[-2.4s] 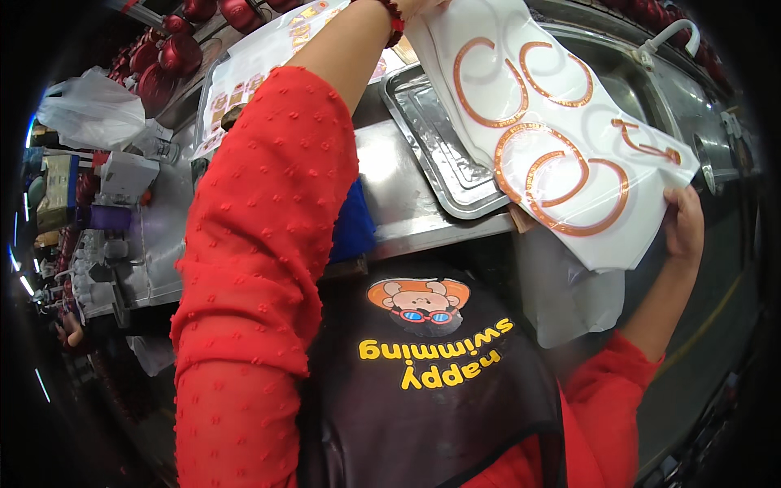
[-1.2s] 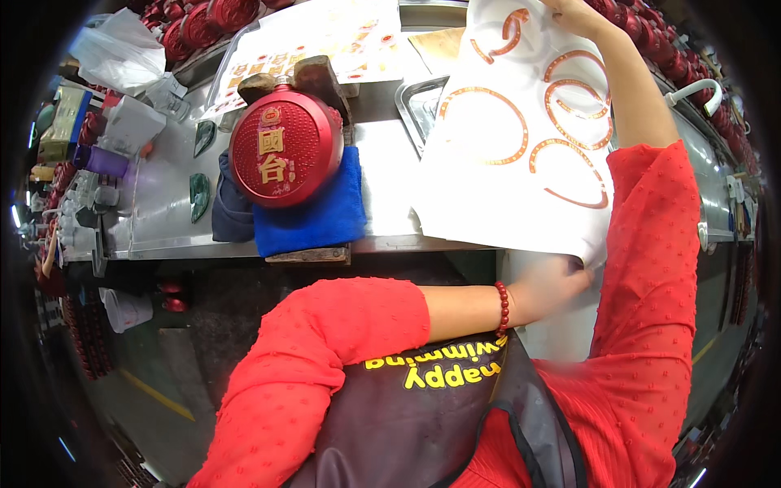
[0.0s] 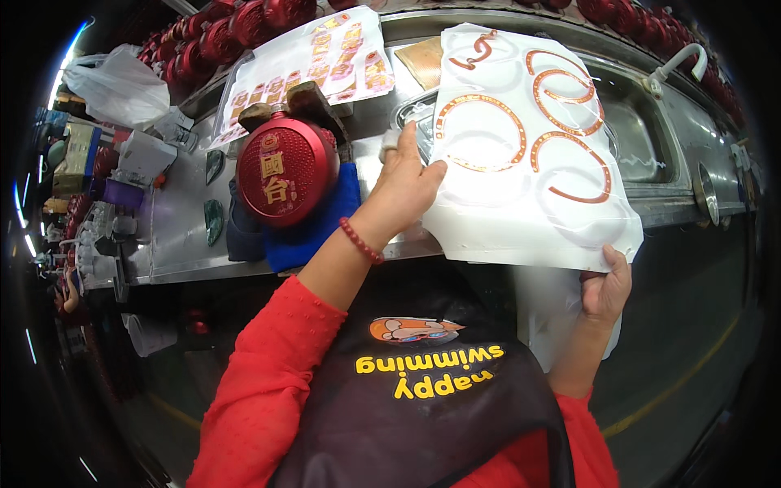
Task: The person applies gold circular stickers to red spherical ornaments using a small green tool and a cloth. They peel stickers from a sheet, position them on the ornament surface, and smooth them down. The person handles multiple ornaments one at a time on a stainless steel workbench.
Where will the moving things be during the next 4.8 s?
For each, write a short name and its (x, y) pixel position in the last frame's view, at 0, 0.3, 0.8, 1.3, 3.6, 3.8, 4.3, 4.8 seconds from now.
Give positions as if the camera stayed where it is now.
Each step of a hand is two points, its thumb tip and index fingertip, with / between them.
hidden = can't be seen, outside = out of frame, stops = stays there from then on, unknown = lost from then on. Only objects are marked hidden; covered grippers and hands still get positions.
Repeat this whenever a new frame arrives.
white sheets of ring decals: (527, 149) (530, 146) (527, 142) (536, 157) (478, 135) (475, 140) (530, 136) (571, 135)
shallow steel tray: (417, 122) (434, 124) (429, 109) (587, 101) stops
gold ring decal: (473, 51) (474, 52) (476, 48) (473, 61) (429, 37) (426, 40) (491, 41) (569, 72)
left hand: (439, 160)/(409, 126) (434, 107)/(428, 111) (410, 67)/(417, 53) (419, 35)/(415, 26) (394, 23)/(391, 25) (390, 21)/(386, 21) (410, 60)/(418, 32) (515, 236)/(540, 207)
right hand: (607, 248)/(611, 222) (613, 234)/(614, 215) (621, 230)/(620, 206) (622, 254)/(619, 232) (628, 218)/(621, 216) (625, 189)/(625, 182) (597, 174)/(613, 150) (586, 169)/(603, 141)

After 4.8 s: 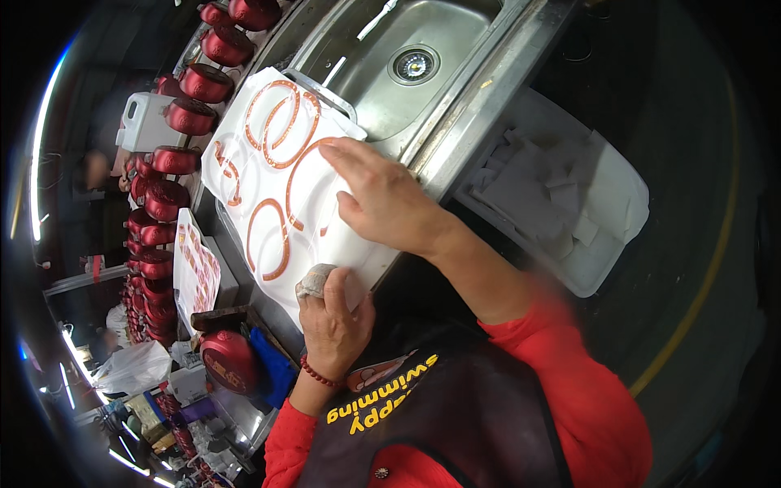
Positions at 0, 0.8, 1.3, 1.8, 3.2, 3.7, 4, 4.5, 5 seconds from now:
white sheets of ring decals: (299, 189) (282, 227) (252, 165) (240, 129) (364, 117) (322, 139) (291, 161) (248, 171) (228, 255)
shallow steel tray: (327, 98) (327, 98) (327, 98) (292, 190) hidden hidden hidden hidden hidden
dark navy cloth: (247, 398) (247, 398) (247, 398) (247, 398) (247, 398) (247, 398) (247, 398) (251, 362) (253, 356)
gold ring decal: (228, 173) (202, 200) hidden hidden (266, 113) (239, 139) (224, 160) hidden hidden
left hand: (364, 294)/(345, 267) (340, 320)/(307, 293) (171, 235)/(156, 212) (178, 206)/(170, 189) (263, 387)/(254, 393) (242, 385)/(233, 382) (250, 382)/(235, 375) (262, 372)/(253, 371) (253, 371)/(250, 371)
right hand: (344, 191)/(327, 146) (376, 238)/(336, 197) (345, 147)/(334, 133) (359, 155)/(334, 150) (494, 81)/(502, 64) (423, 126)/(406, 90) (348, 182)/(322, 162) (310, 218)/(293, 200) (283, 306)/(299, 294)

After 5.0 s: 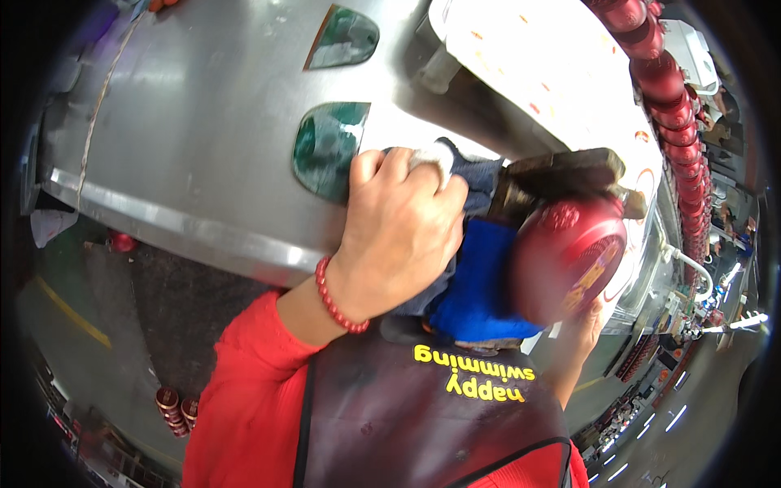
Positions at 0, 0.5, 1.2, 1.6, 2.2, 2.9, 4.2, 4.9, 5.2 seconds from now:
white sheets of ring decals: (637, 244) (608, 221) (630, 268) (619, 261) (623, 261) (638, 211) (672, 201) (590, 223) (576, 212)
dark navy cloth: (461, 189) (363, 179) (363, 179) (363, 179) (363, 179) (363, 179) hidden hidden hidden
gold ring decal: hidden hidden hidden (662, 197) (664, 206) hidden hidden (648, 147) (618, 113)
left hand: (450, 212)/(445, 203) (283, 136)/(266, 99) (389, 162)/(375, 124) (534, 310)/(572, 302) (569, 299)/(581, 299) (635, 262)/(622, 234) (644, 71)/(650, 80) (603, 103)/(594, 96) (607, 108)/(588, 83)
right hand: (597, 304)/(578, 285) (543, 279)/(544, 251) (582, 321)/(593, 312) (591, 308)/(607, 306) (599, 327)/(597, 306) (631, 290)/(639, 271) (706, 313)/(718, 300) (605, 310)/(604, 287) (605, 322)/(593, 328)

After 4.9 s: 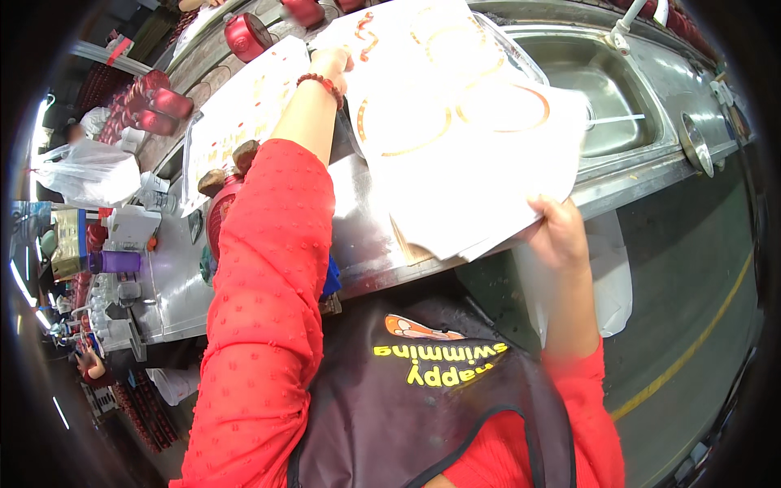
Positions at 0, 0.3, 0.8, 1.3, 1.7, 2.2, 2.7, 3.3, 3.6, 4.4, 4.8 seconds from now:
white sheets of ring decals: (461, 128) (464, 132) (436, 112) stops
shallow steel tray: (519, 55) (519, 55) (517, 61) (343, 146) stops
dark navy cloth: hidden hidden hidden hidden (256, 248) (190, 288) (191, 295) stops
green scraper: (214, 264) (214, 264) (214, 264) (214, 264) (214, 264) (214, 264) (216, 262) (219, 274) (220, 275) (345, 209) (430, 7)
left hand: (349, 56)/(349, 60) (349, 57)/(336, 60) (236, 60)/(247, 42) (207, 244)/(206, 235) (260, 287)/(243, 265) (171, 320)/(163, 308) (237, 285)/(212, 261) (230, 302)/(218, 271) (231, 299)/(219, 271) (266, 310)/(221, 259) (290, 292)/(234, 255)
right hand: (535, 188)/(525, 164) (574, 196)/(576, 217) (545, 83)/(542, 69) (522, 87)/(512, 61) (439, 136)/(424, 113) (428, 141)/(416, 118) (416, 170)/(417, 157) (347, 181)/(349, 161) (365, 164)/(365, 145) (345, 232)/(333, 168) outside

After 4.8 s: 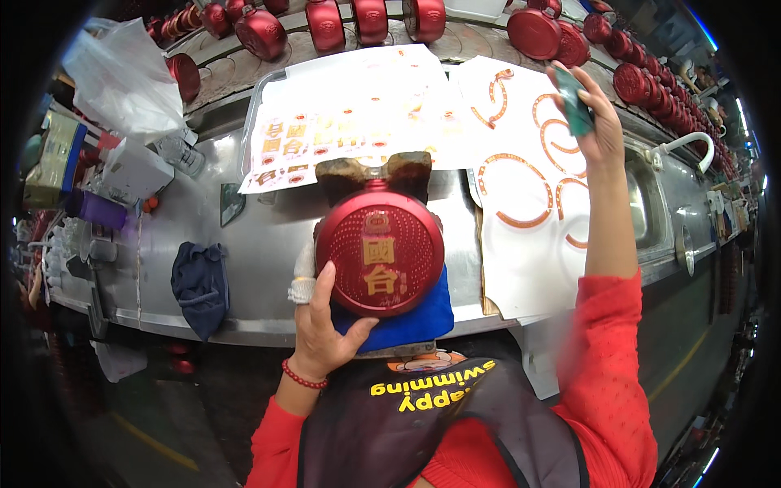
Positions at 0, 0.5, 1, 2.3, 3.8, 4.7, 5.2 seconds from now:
green scraper: (571, 100) hidden hidden (569, 230) (463, 210) hidden hidden
gold ring decal: (494, 98) (494, 102) (619, 183) (481, 247) (385, 253) (396, 202) (391, 205)
left hand: (374, 317)/(329, 264) (366, 332)/(320, 275) (352, 323)/(300, 262) (526, 241)/(511, 236) (356, 286)/(344, 250) (363, 202)/(341, 210) (361, 199)/(342, 209)
right hand: (580, 96)/(568, 72) (506, 70)/(516, 69) (642, 182)/(643, 188) (511, 234)/(525, 218) (442, 255)/(442, 256) (425, 200)/(428, 189) (422, 234)/(403, 197)

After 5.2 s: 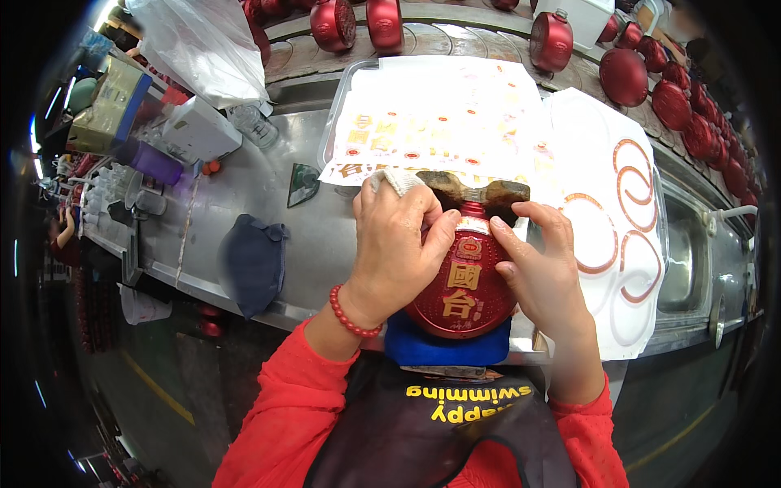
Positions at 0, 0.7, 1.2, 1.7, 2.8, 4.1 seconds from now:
gold ring decal: (473, 226) (472, 225) (467, 224) (470, 225) (466, 221) (439, 229)
left hand: (452, 217)/(430, 222) (450, 218)/(430, 220) (437, 237)/(428, 231) (424, 236)/(425, 232) (446, 217)/(430, 214) (417, 297)/(399, 298)
right hand: (501, 263)/(494, 224) (502, 261)/(496, 222) (515, 236)/(515, 203) (523, 225)/(523, 215) (502, 264)/(490, 222) (506, 257)/(488, 216)

